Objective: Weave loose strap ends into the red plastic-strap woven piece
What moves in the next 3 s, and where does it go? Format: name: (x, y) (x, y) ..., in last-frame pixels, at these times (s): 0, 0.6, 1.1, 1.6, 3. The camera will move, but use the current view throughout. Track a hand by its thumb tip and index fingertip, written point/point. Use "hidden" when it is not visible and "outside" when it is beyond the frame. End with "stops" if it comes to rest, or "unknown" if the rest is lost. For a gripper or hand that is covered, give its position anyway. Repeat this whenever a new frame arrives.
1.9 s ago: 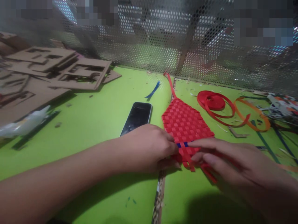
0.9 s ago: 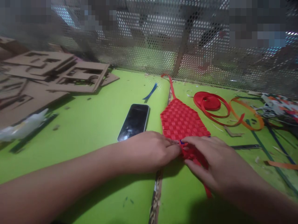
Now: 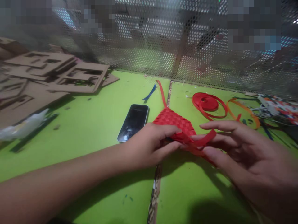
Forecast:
red woven strap piece with blue stripe: (179, 128) (179, 129) (180, 129) (182, 130) (183, 115)
left hand: (182, 146)/(186, 147) (187, 146)/(184, 151) (185, 144)/(189, 148) (170, 174)/(178, 155) (169, 123)/(171, 125)
right hand: (200, 146)/(201, 129) (200, 147)/(199, 134) (200, 156)/(200, 141) (191, 175)/(178, 156) (249, 101)/(225, 109)

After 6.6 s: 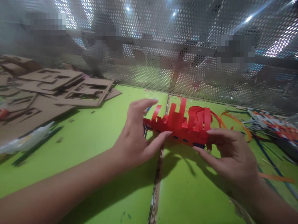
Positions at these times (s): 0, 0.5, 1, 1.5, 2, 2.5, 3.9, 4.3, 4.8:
red woven strap piece with blue stripe: (181, 131) (181, 136) (179, 140) stops
left hand: (166, 132)/(159, 103) (171, 132)/(165, 122) stops

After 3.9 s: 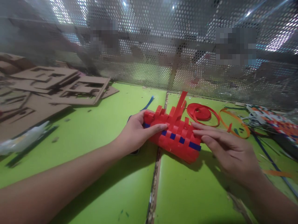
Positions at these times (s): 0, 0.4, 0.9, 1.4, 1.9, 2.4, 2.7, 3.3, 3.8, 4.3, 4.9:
right hand: (202, 138)/(194, 134) (201, 133)/(202, 126) (200, 133)/(202, 129) (198, 138)/(200, 134) (196, 143)/(196, 128) (198, 148)/(192, 130) (195, 145)/(189, 135) (199, 147)/(195, 122) (201, 145)/(190, 134) (201, 145)/(193, 130) (200, 146)/(193, 129)

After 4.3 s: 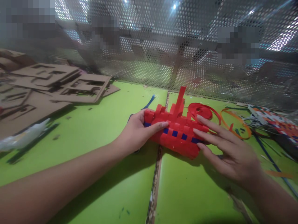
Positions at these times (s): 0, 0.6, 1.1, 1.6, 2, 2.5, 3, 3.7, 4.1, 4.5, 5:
right hand: (203, 145)/(195, 130) (202, 145)/(194, 128) (204, 145)/(192, 136) (200, 140)/(202, 119) (197, 139)/(198, 124) (199, 145)/(198, 123) (200, 144)/(202, 120) (201, 145)/(201, 128) (208, 136)/(204, 134) (204, 137)/(202, 137) (207, 136)/(206, 133)

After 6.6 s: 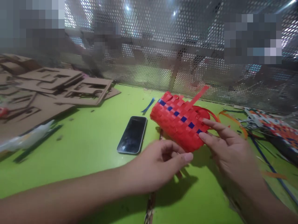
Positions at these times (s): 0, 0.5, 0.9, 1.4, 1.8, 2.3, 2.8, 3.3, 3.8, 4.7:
red woven strap piece with blue stripe: (179, 123) (172, 123) stops
left hand: (194, 154)/(187, 159) (190, 140)/(185, 134) (186, 140)/(181, 136) stops
right hand: (201, 133)/(202, 121) (194, 136)/(193, 130) (196, 135)/(196, 129) (195, 137)/(196, 133) (192, 142)/(196, 134) (195, 140)/(198, 133) (192, 143)/(195, 133) (191, 143)/(196, 133) (197, 138)/(193, 131) (197, 142)/(191, 133)

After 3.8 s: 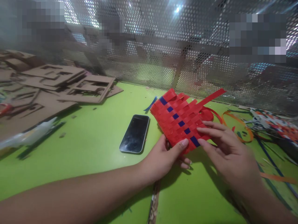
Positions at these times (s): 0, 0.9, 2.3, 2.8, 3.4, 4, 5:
red woven strap piece with blue stripe: (177, 121) (176, 122) (190, 111) (190, 112) (189, 112) (188, 109) (195, 111)
left hand: (191, 141)/(184, 137) (190, 141)/(184, 136) (186, 139)/(169, 123) (187, 140)/(168, 124) (186, 139)/(168, 124) (184, 135)/(166, 122) (187, 140)/(169, 123)
right hand: (202, 139)/(198, 132) (202, 143)/(197, 133) (203, 140)/(204, 141) (198, 139)/(199, 143) (197, 139)/(196, 141) (202, 136)/(202, 135) (202, 141)/(202, 143)

